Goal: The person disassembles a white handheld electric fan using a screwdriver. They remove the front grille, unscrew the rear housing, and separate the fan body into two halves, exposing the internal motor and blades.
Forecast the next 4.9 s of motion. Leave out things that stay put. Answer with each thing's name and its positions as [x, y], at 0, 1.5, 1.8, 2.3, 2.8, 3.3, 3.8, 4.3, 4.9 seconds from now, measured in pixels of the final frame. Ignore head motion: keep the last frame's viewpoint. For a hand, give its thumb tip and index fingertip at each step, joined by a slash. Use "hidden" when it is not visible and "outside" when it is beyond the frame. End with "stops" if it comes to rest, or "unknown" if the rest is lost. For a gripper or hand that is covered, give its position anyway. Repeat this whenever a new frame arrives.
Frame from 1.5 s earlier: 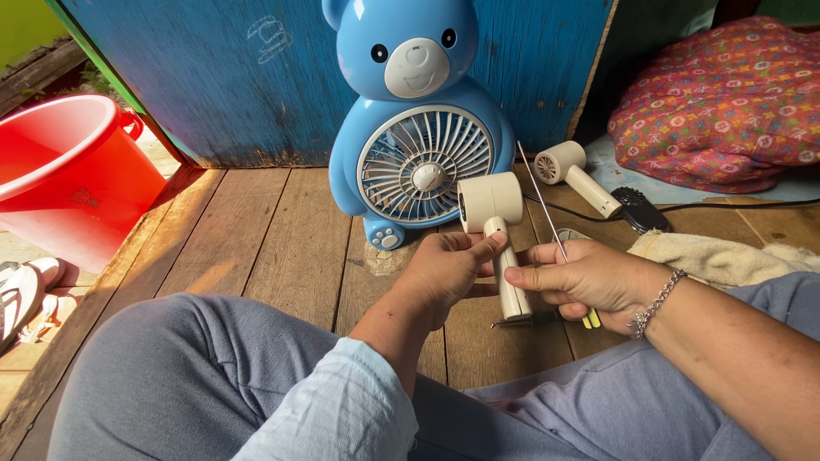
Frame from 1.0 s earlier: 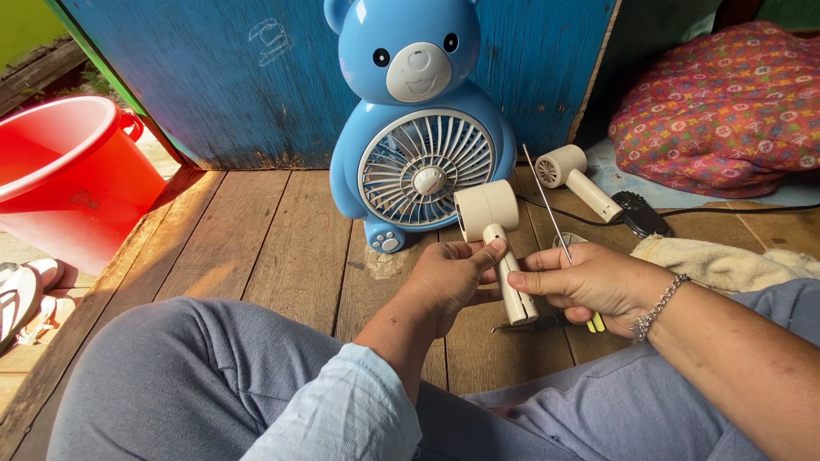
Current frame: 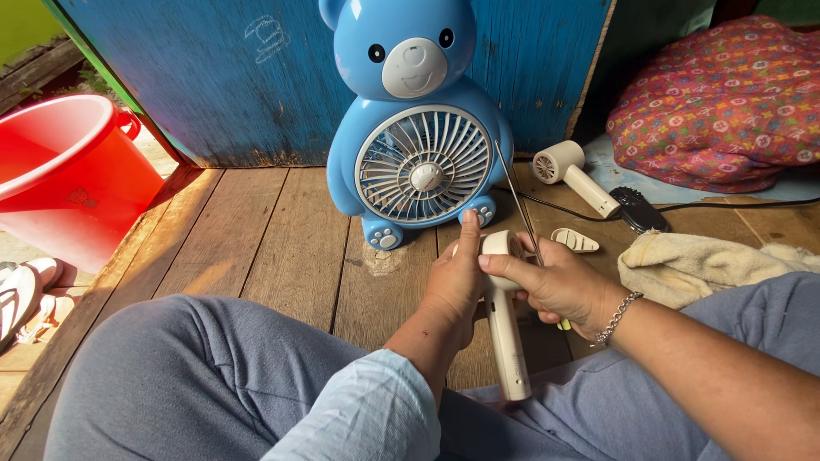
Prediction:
white handheld fan: [500, 297] [494, 294] [465, 285] [456, 275] [502, 325] [507, 325] [509, 286] [500, 317] [513, 319]
long yellow-handled screwdriver: [532, 238] [529, 236] [575, 262] [579, 274] [591, 290] stops
left hand: [469, 212]/[496, 238] [467, 220]/[485, 235] [434, 230]/[466, 239] [427, 220]/[469, 225] [470, 227]/[458, 261] [477, 228]/[467, 248] [487, 221]/[478, 241] [477, 230]/[455, 270] [474, 226]/[466, 262]
right hand: [487, 258]/[492, 262] [499, 254]/[500, 256] [579, 275]/[570, 269] [591, 290]/[604, 267] [487, 224]/[493, 260] [494, 228]/[485, 242] [514, 207]/[504, 234] [486, 226]/[470, 247] [490, 224]/[486, 233]

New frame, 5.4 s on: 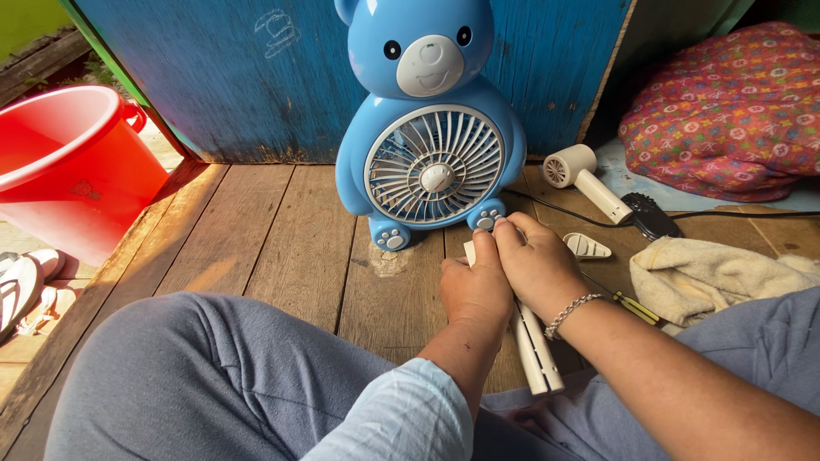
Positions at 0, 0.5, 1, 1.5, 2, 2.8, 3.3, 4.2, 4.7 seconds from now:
white handheld fan: [527, 323] [522, 296] [535, 323] [530, 253] [510, 250] [504, 238] [505, 225] [505, 221] [497, 227]
left hand: [484, 228]/[476, 265] [477, 232]/[492, 242] [480, 228]/[486, 244] [470, 203]/[504, 224] [487, 211]/[492, 233] [497, 226]/[500, 256] [496, 221]/[503, 246] [494, 219]/[506, 254] [488, 234]/[499, 240]
right hand: [504, 223]/[500, 237] [498, 220]/[497, 263] [498, 228]/[508, 243] [519, 213]/[505, 213] [503, 219]/[524, 213] [519, 222]/[516, 247] [525, 214]/[525, 235] [516, 226]/[523, 235] [516, 224]/[526, 250]

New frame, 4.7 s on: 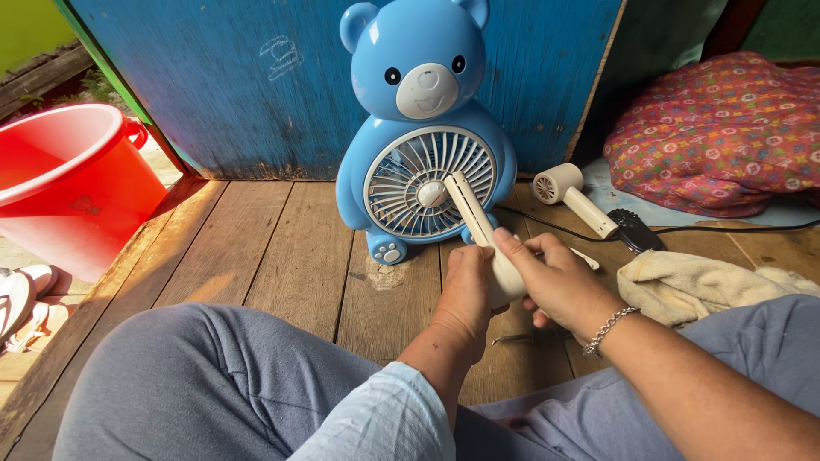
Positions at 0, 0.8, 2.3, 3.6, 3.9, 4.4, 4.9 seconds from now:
white handheld fan: [487, 241] [492, 241] [527, 277] [530, 313] [531, 315] [525, 273] [459, 243]
left hand: [479, 247]/[490, 253] [482, 238]/[498, 260] [526, 262]/[531, 275] [537, 276]/[556, 306] [541, 281]/[559, 310] [476, 232]/[529, 264] [482, 251]/[458, 240]
right hand: [504, 237]/[515, 262] [508, 251]/[504, 264] [530, 235]/[514, 243] [568, 200]/[532, 238] [563, 204]/[541, 235] [561, 229]/[556, 238] [523, 245]/[514, 255]

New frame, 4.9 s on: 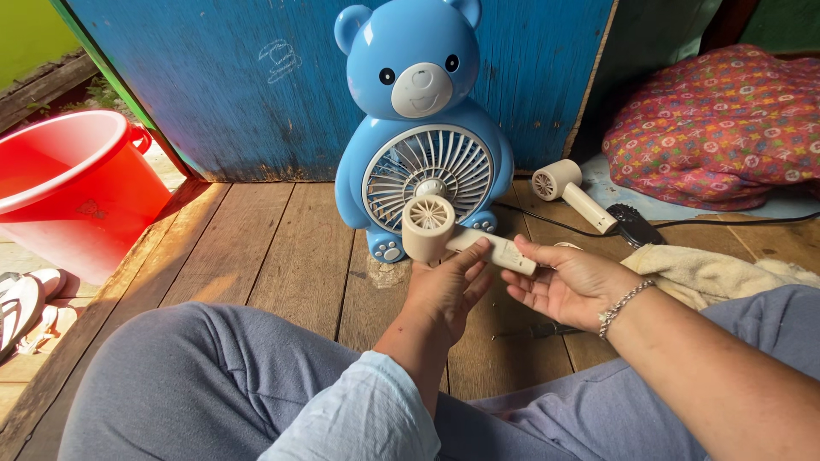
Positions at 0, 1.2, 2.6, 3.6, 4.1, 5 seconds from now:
white handheld fan: [459, 238] [479, 233] [477, 238] [441, 242] [433, 247] [424, 247]
short black screwdriver: [548, 330] [548, 330] [548, 330] [536, 332] [555, 298] hidden
left hand: [481, 246]/[458, 235] [483, 235]/[493, 251] [478, 235]/[496, 247] [461, 250]/[464, 255] [449, 251]/[456, 262] [435, 246]/[446, 254]
right hand: [523, 240]/[513, 250] [518, 223]/[514, 208] [552, 305]/[555, 293] [548, 350]/[538, 321] [567, 313]/[570, 298] [498, 312]/[499, 301]

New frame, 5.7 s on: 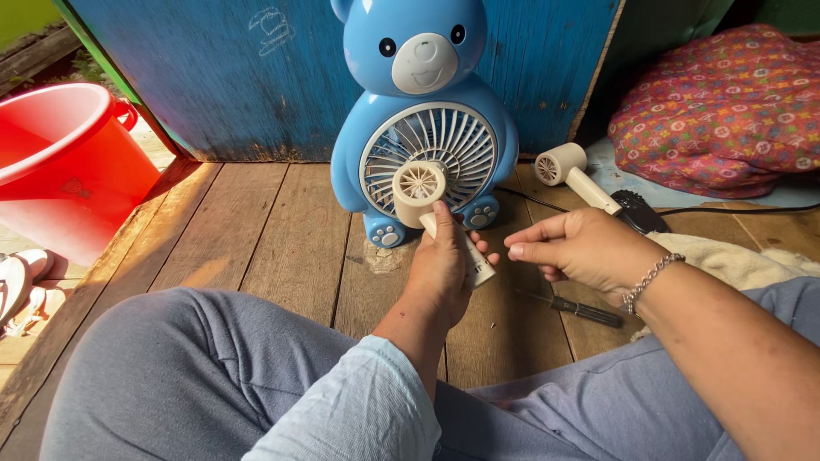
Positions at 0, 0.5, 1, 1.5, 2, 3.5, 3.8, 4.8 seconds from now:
white handheld fan: [433, 215] [446, 220] [452, 219] [458, 219] [465, 225] [409, 234] stops
long yellow-handled screwdriver: [568, 274] [568, 274] [568, 274] [568, 274] [568, 274] [599, 246] stops
left hand: [436, 199]/[464, 216] [489, 235]/[476, 219] [493, 238]/[477, 214] [499, 244]/[479, 215] [504, 249]/[494, 228] [449, 248]/[432, 235] stops
right hand: [516, 254]/[510, 249] [520, 254]/[518, 252] [519, 253]/[522, 240] [515, 260]/[524, 249] [528, 267]/[530, 252] [573, 255]/[574, 248] [568, 253]/[571, 246] [566, 253]/[568, 246]

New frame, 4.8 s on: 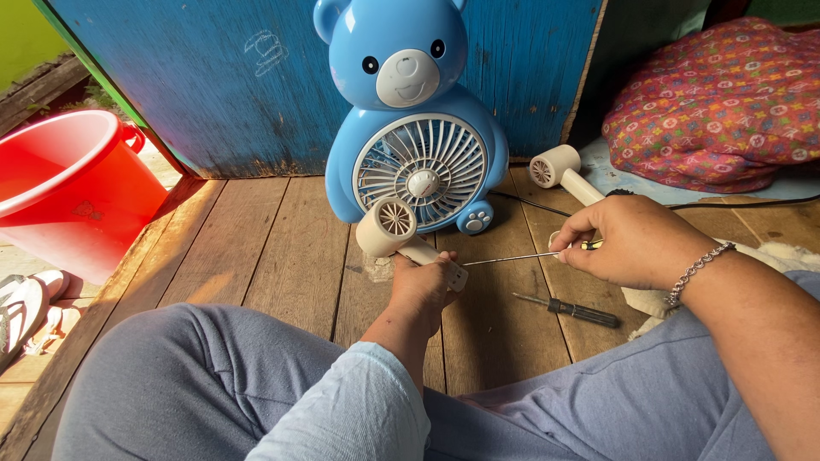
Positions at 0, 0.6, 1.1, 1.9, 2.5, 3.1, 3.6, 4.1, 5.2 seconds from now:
white handheld fan: [405, 242] [409, 237] [410, 238] [406, 238] [408, 238] [423, 236] [438, 242] [435, 243] [389, 245]
long yellow-handled screwdriver: [551, 254] [548, 259] [549, 264] [544, 258] [546, 259] [562, 260] [563, 262] [565, 260] [535, 238]
left hand: [446, 257]/[426, 242] [449, 257]/[430, 239] [450, 257]/[429, 237] [445, 258]/[427, 239] [446, 260]/[428, 241] [459, 261]/[438, 247] [458, 248]/[454, 257] [453, 242]/[450, 254] [440, 250]/[411, 230]
right hand: [557, 258]/[559, 251] [553, 264]/[561, 253] [549, 277]/[558, 261] [551, 252]/[563, 259] [550, 251]/[570, 249] [570, 257]/[587, 251] [590, 251]/[600, 263] [590, 259]/[603, 261] [540, 244]/[575, 235]

